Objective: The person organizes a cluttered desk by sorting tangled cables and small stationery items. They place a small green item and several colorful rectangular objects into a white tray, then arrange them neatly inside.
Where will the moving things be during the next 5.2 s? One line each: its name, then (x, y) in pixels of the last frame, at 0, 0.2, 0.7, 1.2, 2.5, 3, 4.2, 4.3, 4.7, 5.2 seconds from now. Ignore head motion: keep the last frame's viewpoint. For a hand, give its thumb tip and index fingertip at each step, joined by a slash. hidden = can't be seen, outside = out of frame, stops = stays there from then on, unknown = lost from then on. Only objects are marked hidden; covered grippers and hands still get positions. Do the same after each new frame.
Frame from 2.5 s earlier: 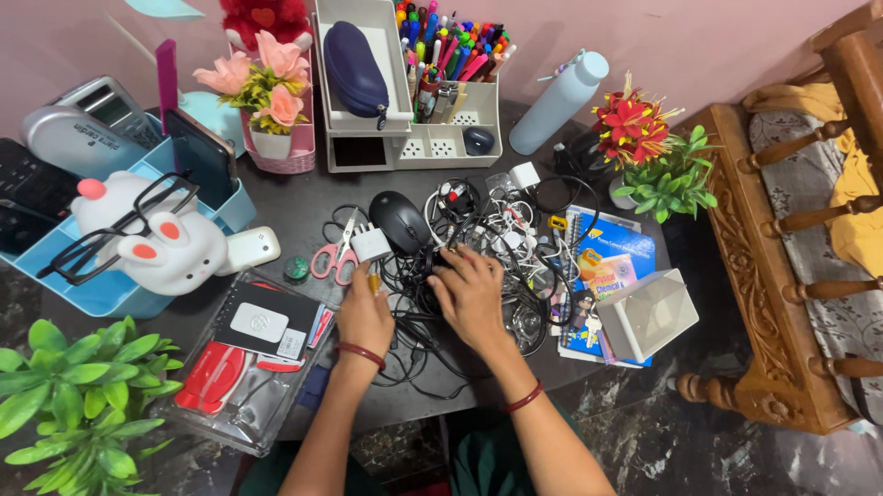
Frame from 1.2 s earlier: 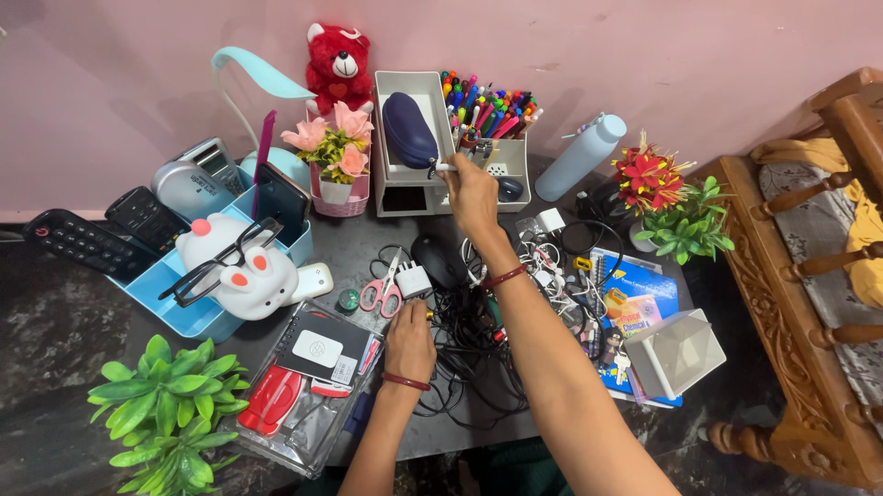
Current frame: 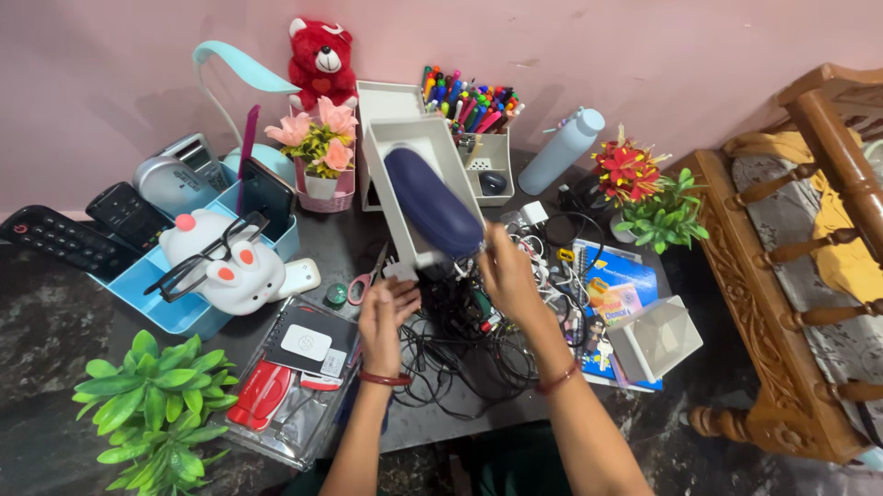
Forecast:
white rectangular tray: (425, 190) (428, 280) (457, 335) (492, 389) (460, 416) (453, 416) (441, 428) stops
navy blue glasses case: (432, 203) (433, 294) (459, 337) (574, 358) (269, 401) (272, 403) (288, 394) stops
left hand: (384, 288)/(396, 275) (391, 311)/(399, 283) (430, 356)/(422, 330) (468, 427)/(452, 383) (435, 437)/(421, 402) (424, 434)/(415, 400) (411, 451)/(407, 413) (411, 450)/(407, 412) stops
right hand: (482, 255)/(485, 236) (482, 333)/(483, 319) (465, 405)/(500, 349) (615, 414)/(593, 363) (288, 463)/(310, 395) (293, 473)/(319, 411) (508, 364)/(507, 350) (511, 358)/(505, 344) (499, 356)/(497, 343) (498, 363)/(509, 344)

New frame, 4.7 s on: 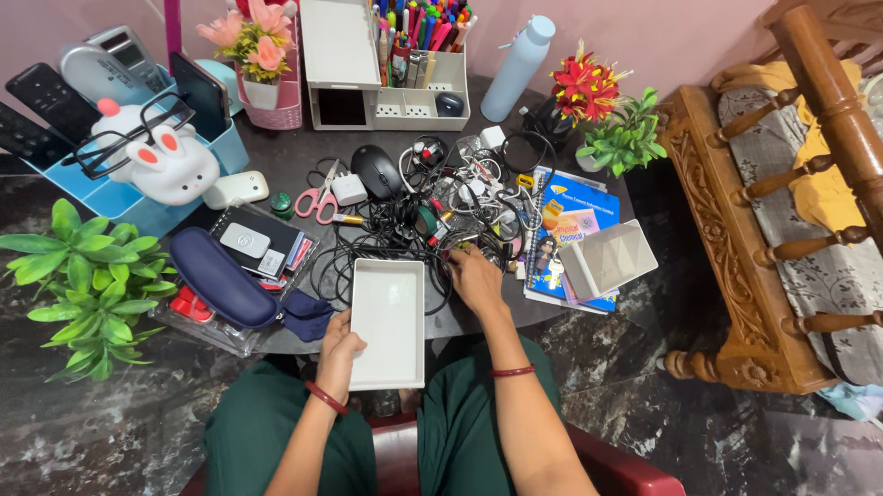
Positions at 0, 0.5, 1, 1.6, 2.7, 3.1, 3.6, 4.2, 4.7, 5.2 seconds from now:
white rectangular tray: (388, 324) (388, 322) (392, 317) (399, 236) (403, 220) stops
small red pen: hidden (450, 259) (462, 249) (477, 239) outside (387, 12) stops
left hand: (359, 341)/(358, 310) (360, 338)/(360, 309) (362, 334)/(360, 303) (367, 257)/(366, 223) (373, 229)/(379, 204) stops
right hand: (450, 265)/(449, 254) (448, 271)/(459, 254) (460, 253)/(467, 243) (479, 241)/(483, 234) outside outside (397, 6)/(396, 1) (396, 11)/(398, 4) (396, 13)/outside (392, 21)/outside

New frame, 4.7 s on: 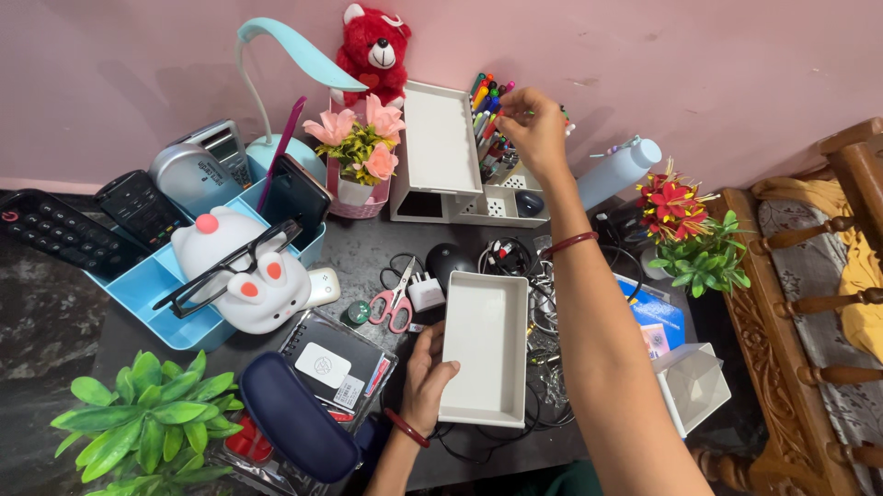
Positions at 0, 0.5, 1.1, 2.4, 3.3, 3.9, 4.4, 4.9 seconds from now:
white rectangular tray: (484, 349) (485, 349) (475, 346) (439, 384) (454, 390) (439, 382) (448, 378) (462, 376)
green tape roll: (504, 337) (504, 337) (504, 337) (504, 337) (504, 337) (505, 337) (509, 363) (448, 433)
left hand: (453, 365)/(452, 322) (453, 365)/(452, 322) (443, 367)/(440, 322) (412, 393)/(418, 366) (426, 392)/(423, 376) (411, 387)/(408, 370) (422, 387)/(416, 371) (432, 389)/(434, 364)
right hand: (498, 119)/(503, 105) (491, 126)/(503, 97) (556, 269)/(558, 258) (523, 382)/(541, 352) (540, 352)/(526, 329) (502, 356)/(521, 345) (516, 380)/(530, 365) (454, 463)/(468, 438)

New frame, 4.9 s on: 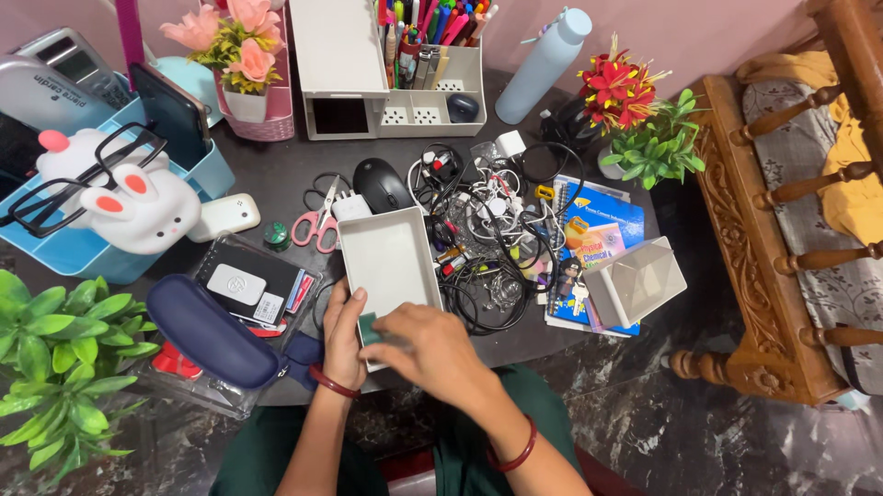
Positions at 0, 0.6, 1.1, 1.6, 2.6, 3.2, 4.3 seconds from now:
white rectangular tray: (392, 278) (415, 281) (427, 288) (474, 337) (469, 326) (471, 321) (411, 289)
green tape roll: (370, 328) (382, 325) (390, 331) (429, 368) (428, 351) (427, 356) (379, 330)
white eraser: (541, 296) hidden hidden (538, 297) (492, 360) (449, 363) (405, 334)
left hand: (358, 291)/(364, 270) (405, 313)/(396, 277) (421, 321)/(413, 295) (462, 362)/(446, 348) (452, 344)/(442, 333) (447, 333)/(448, 329) (386, 312)/(398, 300)
right hand: (369, 350)/(383, 327) (443, 275)/(453, 237) (510, 265)/(508, 251) (545, 316)/(548, 290) (497, 385)/(508, 354) (504, 335)/(506, 327) (462, 305)/(475, 291)

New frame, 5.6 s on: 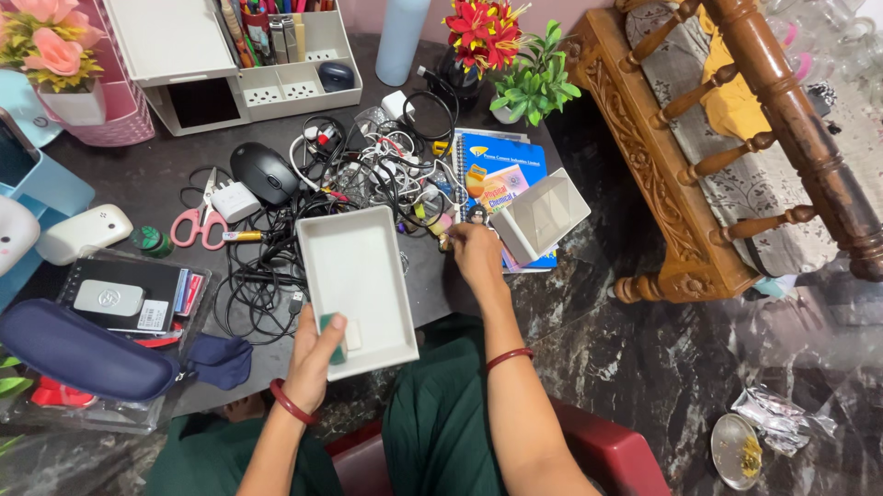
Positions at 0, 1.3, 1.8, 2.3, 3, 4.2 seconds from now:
white rectangular tray: (357, 292) (395, 305) (392, 304) (392, 302) (391, 299) (384, 302)
green tape roll: (333, 338) (357, 345) (355, 345) (357, 344) (353, 342) (336, 294)
white eraser: (353, 335) (370, 344) (368, 343) (368, 342) hidden (348, 308)
pink and yellow eraser: (440, 226) (377, 291) (363, 305) (384, 303) (380, 348) (348, 333)
left hand: (340, 319)/(341, 301) (366, 312)/(372, 304) (363, 313)/(371, 301) (363, 312)/(366, 301) (359, 311)/(362, 300) (337, 304)/(333, 289)
right hand: (456, 237)/(454, 233) (390, 284)/(387, 273) (378, 303)/(374, 287) (384, 308)/(389, 290) (387, 344)/(388, 327) (457, 215)/(456, 209)

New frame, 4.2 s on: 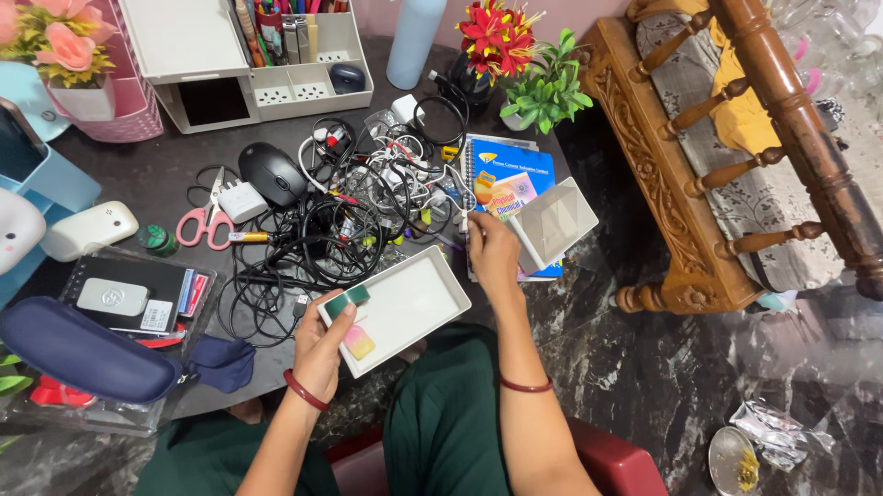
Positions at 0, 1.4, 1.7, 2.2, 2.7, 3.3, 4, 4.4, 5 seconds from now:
small white eraser: (473, 227) (417, 269) (372, 326) stops
right hand: (470, 224)/(469, 217) (422, 273)/(412, 263) (377, 321)/(373, 309) (378, 332)/(376, 317) (380, 328)/(375, 315) (368, 351)/(374, 315) (434, 261)/(435, 253) (473, 233)/(470, 223) (455, 237)/(456, 238)

